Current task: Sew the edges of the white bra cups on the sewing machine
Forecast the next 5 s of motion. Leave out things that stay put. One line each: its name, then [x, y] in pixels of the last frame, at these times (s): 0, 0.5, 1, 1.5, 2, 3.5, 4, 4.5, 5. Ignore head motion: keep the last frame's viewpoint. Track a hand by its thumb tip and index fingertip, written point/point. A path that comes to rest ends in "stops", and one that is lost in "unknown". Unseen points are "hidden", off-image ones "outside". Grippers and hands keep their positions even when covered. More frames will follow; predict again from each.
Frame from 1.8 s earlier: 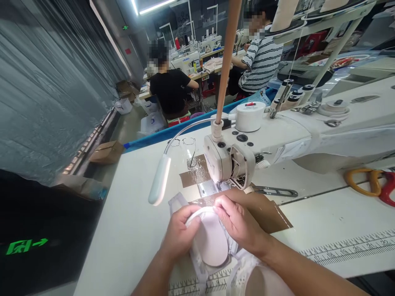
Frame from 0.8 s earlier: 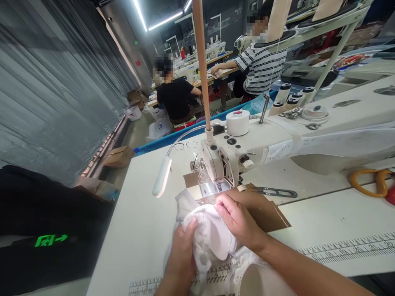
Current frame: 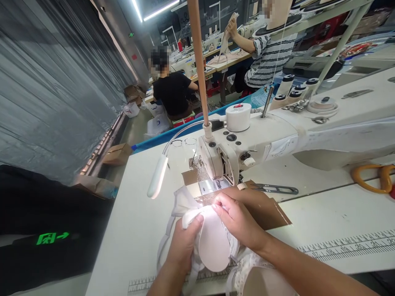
white lace bra: [222, 255] [219, 250] [213, 244] [210, 244] [210, 246] [209, 246] [212, 246] stops
left hand: [202, 214]/[206, 212] [199, 215]/[205, 211] [198, 212]/[205, 211] [197, 213]/[206, 210] [199, 218]/[203, 223] [198, 218]/[202, 223] [198, 212]/[205, 212] stops
right hand: [216, 204]/[223, 213] [215, 201]/[221, 210] [213, 212]/[208, 220] [210, 216]/[201, 217] [209, 216]/[205, 223] [208, 217]/[203, 221] [215, 209]/[217, 223] [211, 213]/[207, 220] [214, 209]/[217, 224]

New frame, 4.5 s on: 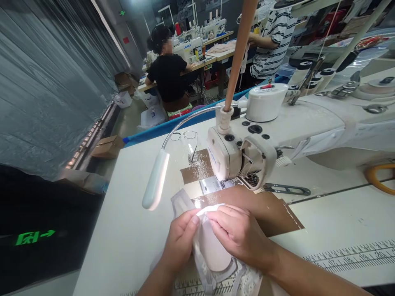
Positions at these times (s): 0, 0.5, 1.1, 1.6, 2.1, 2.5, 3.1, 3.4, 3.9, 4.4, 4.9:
white lace bra: [220, 259] [221, 259] [221, 259] [222, 260] [229, 274] [233, 277] [228, 265] [223, 263] stops
left hand: [199, 215]/[208, 211] [200, 215]/[209, 212] [199, 216]/[209, 214] [196, 216]/[205, 217] [202, 223]/[198, 237] [205, 222]/[205, 233] [202, 219]/[209, 212] [200, 213]/[210, 220] [200, 212]/[209, 216] stops
right hand: [218, 218]/[213, 225] [221, 214]/[225, 231] [219, 216]/[216, 227] [226, 208]/[225, 216] [217, 214]/[223, 225] [220, 215]/[228, 225] [220, 207]/[227, 217] [220, 216]/[217, 225] [219, 217]/[215, 227] [219, 217]/[220, 230] [220, 217]/[219, 230]

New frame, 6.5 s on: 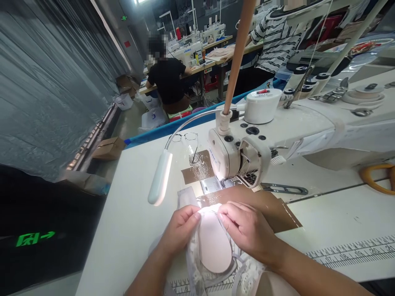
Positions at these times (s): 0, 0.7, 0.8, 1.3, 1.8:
white lace bra: [222, 258] [229, 273] [232, 276] [234, 285] [234, 277]
left hand: [201, 213]/[205, 219] [204, 223]/[201, 238] [202, 226]/[202, 229] [197, 238]/[203, 235] [207, 232]/[202, 221]
right hand: [225, 211]/[228, 223] [216, 210]/[221, 219] stops

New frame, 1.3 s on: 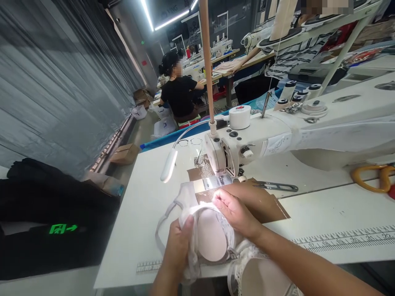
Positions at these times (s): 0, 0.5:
left hand: [196, 215]/[202, 217] [205, 214]/[202, 209]

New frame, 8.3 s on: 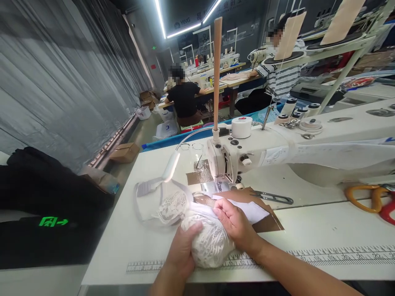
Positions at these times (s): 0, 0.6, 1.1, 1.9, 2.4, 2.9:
white lace bra: [197, 222] [198, 229] [190, 228] hidden hidden [185, 252]
left hand: [199, 221]/[199, 208] [194, 231]/[197, 228] [229, 286]/[206, 242] unknown
right hand: [216, 206]/[219, 214] [218, 207]/[220, 214] [209, 223]/[215, 234] [376, 239]/[349, 245] [223, 217]/[223, 225] [191, 214]/[192, 220]

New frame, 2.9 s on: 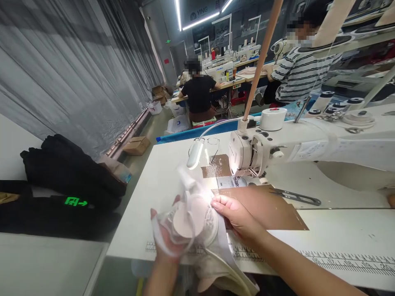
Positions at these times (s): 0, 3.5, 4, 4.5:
white lace bra: [205, 237] hidden [189, 237] [197, 240]

